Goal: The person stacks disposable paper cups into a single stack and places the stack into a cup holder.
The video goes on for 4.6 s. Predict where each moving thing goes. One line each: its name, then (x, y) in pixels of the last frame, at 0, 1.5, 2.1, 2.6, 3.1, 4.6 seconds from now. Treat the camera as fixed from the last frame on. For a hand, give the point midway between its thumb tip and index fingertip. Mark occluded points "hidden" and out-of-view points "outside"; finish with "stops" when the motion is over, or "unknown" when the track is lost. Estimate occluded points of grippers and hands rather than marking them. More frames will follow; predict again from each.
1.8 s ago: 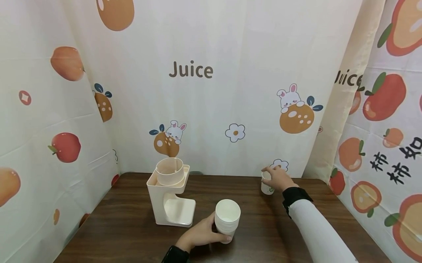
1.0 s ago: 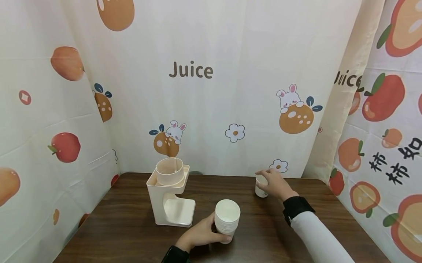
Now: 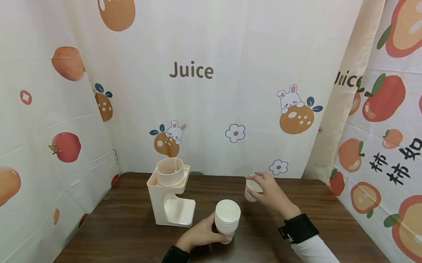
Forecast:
white paper cup: (253, 190) (239, 192) (230, 202) (228, 207) (227, 211) (227, 211)
right hand: (248, 185) (231, 195) (222, 205) (220, 210) (218, 215) (224, 215)

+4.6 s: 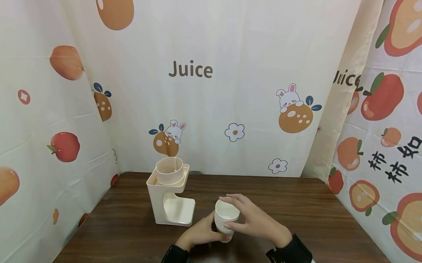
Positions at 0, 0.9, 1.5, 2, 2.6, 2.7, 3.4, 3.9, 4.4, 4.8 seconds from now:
stack of white paper cups: (226, 222) (227, 220) (226, 219) (226, 219) (226, 216) (226, 215) (227, 205) (226, 201) (224, 195) (220, 189)
left hand: (228, 224) (225, 222) (223, 223) (223, 223) (223, 220) (223, 218) (223, 208) (221, 204) (220, 197) (215, 193)
right hand: (224, 214) (231, 215) (230, 221) (229, 221) (230, 218) (230, 217) (230, 210) (229, 205) (228, 198) (224, 192)

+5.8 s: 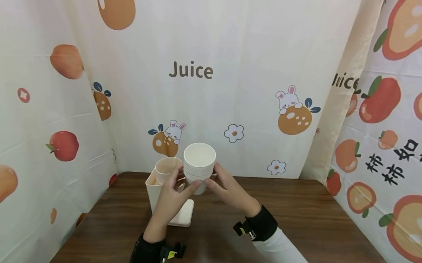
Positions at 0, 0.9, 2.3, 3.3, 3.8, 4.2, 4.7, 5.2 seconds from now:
stack of white paper cups: (198, 167) (172, 143) (167, 154) (164, 159) (164, 161) (167, 162) stops
left hand: (193, 174) (167, 148) (161, 158) (159, 164) (158, 160) (160, 162) (160, 165) (160, 166)
right hand: (203, 171) (178, 146) (173, 156) (170, 162) (168, 158) (171, 161) (171, 163) (172, 165)

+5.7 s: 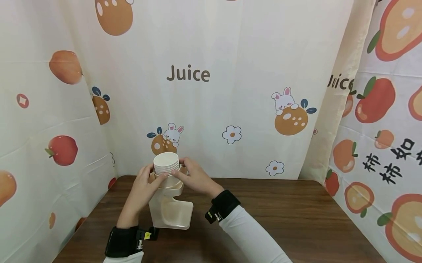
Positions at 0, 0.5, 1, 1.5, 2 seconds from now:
left hand: (160, 168) (158, 170) (158, 178) (174, 183) (196, 185)
right hand: (172, 167) (173, 167) (181, 170) (200, 176) (224, 183)

